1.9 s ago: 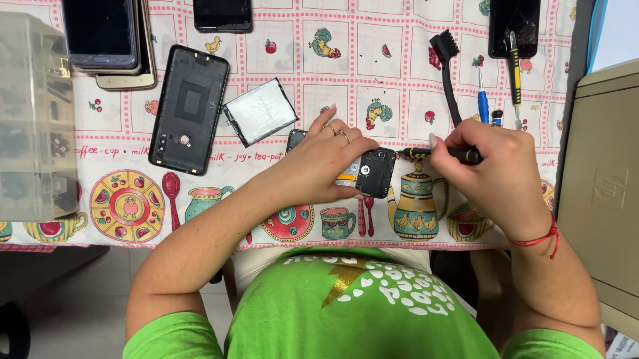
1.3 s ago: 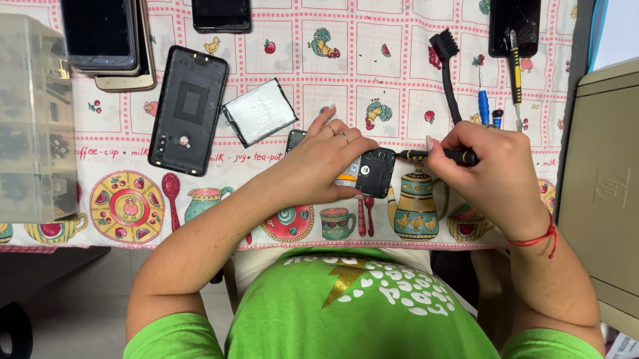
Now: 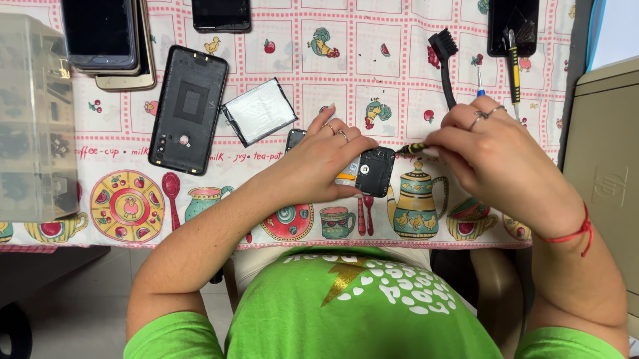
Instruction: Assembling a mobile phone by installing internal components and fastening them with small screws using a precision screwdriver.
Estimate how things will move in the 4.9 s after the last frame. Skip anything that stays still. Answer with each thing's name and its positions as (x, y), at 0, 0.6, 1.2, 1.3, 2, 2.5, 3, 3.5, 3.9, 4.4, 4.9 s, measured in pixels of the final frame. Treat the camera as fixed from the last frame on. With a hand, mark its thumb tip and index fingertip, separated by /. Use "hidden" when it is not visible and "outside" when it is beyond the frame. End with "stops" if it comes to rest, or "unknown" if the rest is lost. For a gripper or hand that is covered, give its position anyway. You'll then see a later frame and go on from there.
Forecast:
black and yellow precision screwdriver: (425, 148) (416, 151) (409, 154) (408, 154) (409, 154) (409, 155) (401, 155) stops
right hand: (435, 148)/(430, 143) (424, 153)/(450, 151) (425, 161)/(427, 155) (453, 157)/(431, 156) (395, 154)/(425, 140) (434, 158)/(433, 155) (436, 153)/(424, 156) (445, 151)/(442, 164) (427, 158)/(421, 149) (427, 143)/(408, 140) (431, 151)/(405, 144)

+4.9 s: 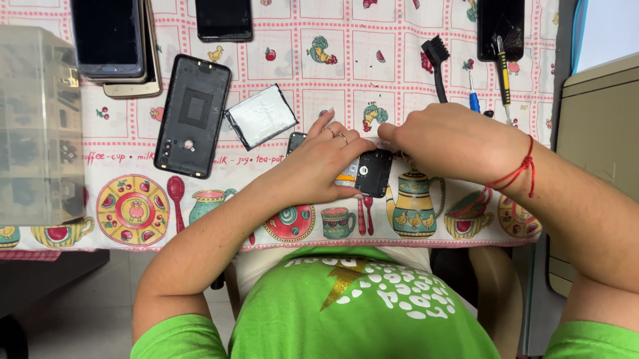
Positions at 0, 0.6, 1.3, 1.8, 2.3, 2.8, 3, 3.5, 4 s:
right hand: (426, 149)/(402, 144) (427, 155)/(404, 148) (425, 162)/(418, 152) (423, 158)/(414, 152) (417, 156)/(413, 156) (425, 154)/(422, 153) (429, 153)/(428, 150) (424, 153)/(428, 152) (424, 158)/(420, 157)

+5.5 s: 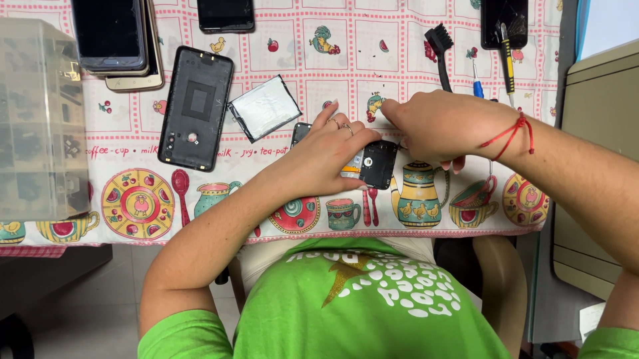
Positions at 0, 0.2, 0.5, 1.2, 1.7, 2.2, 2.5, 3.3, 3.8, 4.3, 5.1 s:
black and yellow precision screwdriver: (402, 148) (402, 149) (408, 145) (436, 35) (444, 46) (434, 53) (439, 52) (443, 112) (435, 115) (434, 117) (418, 134)
right hand: (409, 144)/(402, 128) (412, 143)/(406, 130) (420, 133)/(421, 139) (436, 44)/(432, 26) (443, 35)/(439, 46) (436, 38)/(433, 47) (440, 38)/(439, 46) (445, 98)/(445, 100) (435, 103)/(432, 103) (430, 110)/(424, 110) (407, 128)/(404, 132)

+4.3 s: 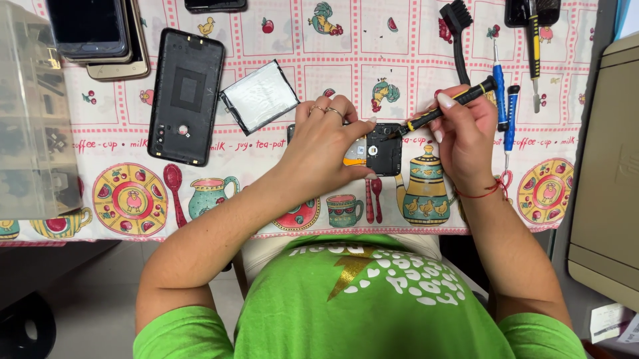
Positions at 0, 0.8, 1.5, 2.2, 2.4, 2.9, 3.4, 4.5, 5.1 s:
opened phone body: (345, 150) (345, 151) (344, 150) (343, 151) (344, 161) (348, 179) stops
black and yellow precision screwdriver: (447, 107) (429, 126) (433, 127) (453, 117) (457, 113) (456, 113) (433, 129) (421, 133) (421, 133)
left hand: (367, 174)/(368, 127) (366, 176)/(371, 127) (359, 180)/(370, 117) (369, 175)/(374, 147) (368, 177)/(364, 140) (377, 204)/(358, 156) (356, 193)/(359, 160) stops
right hand: (443, 98)/(437, 99) (417, 120)/(413, 124) (430, 121)/(423, 125) (451, 109)/(442, 116) (457, 105)/(448, 111) (458, 100)/(449, 109) (427, 115)/(424, 128) (411, 123)/(409, 132) (411, 126)/(411, 133)

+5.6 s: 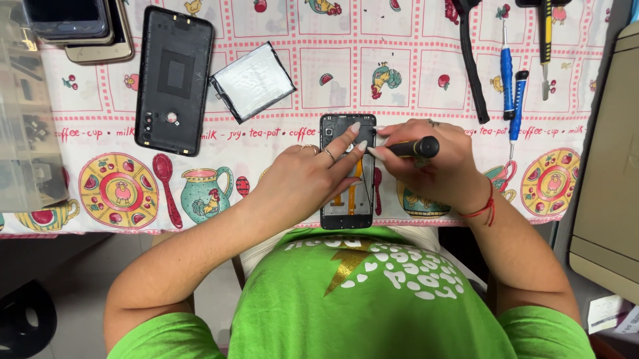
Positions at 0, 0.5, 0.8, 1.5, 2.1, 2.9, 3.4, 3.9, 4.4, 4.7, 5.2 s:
opened phone body: (347, 171) (347, 173) (348, 183) (348, 180) (345, 173) stops
black and yellow precision screwdriver: (403, 149) (403, 130) (401, 140) (401, 153) (387, 145) (382, 148) (377, 155) (383, 147) (380, 148) stops
left hand: (355, 179)/(359, 150) (351, 179)/(357, 150) (378, 158)/(374, 126) (390, 161)/(405, 160) (324, 238)/(339, 140) stops
right hand: (378, 151)/(391, 151) (364, 117)/(401, 146) (369, 129)/(398, 155) (431, 162)/(400, 154) (448, 149)/(403, 131) (374, 158)/(410, 143) (430, 149)/(400, 143) (383, 148)/(421, 144) (375, 143)/(418, 140) (433, 151)/(408, 151) (371, 142)/(418, 148)

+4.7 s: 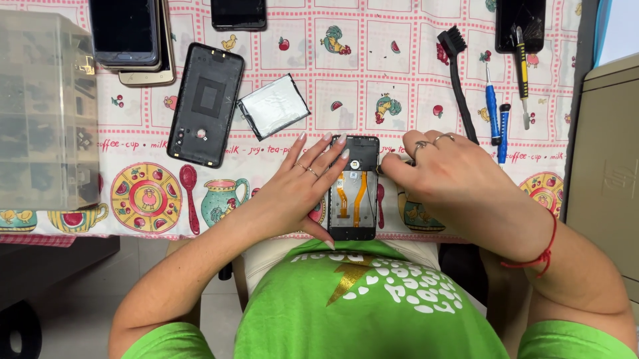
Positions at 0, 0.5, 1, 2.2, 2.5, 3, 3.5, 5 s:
black and yellow precision screwdriver: (381, 168) (384, 167) (381, 170) (409, 170) (463, 91) (424, 125) (424, 122) (421, 170)
right hand: (431, 166)/(410, 165) (378, 157)/(418, 163) (428, 169)/(411, 177) (406, 176)/(435, 176) (454, 93)/(479, 92) (419, 127)/(440, 127) (417, 121)/(437, 123) (416, 166)/(435, 165)

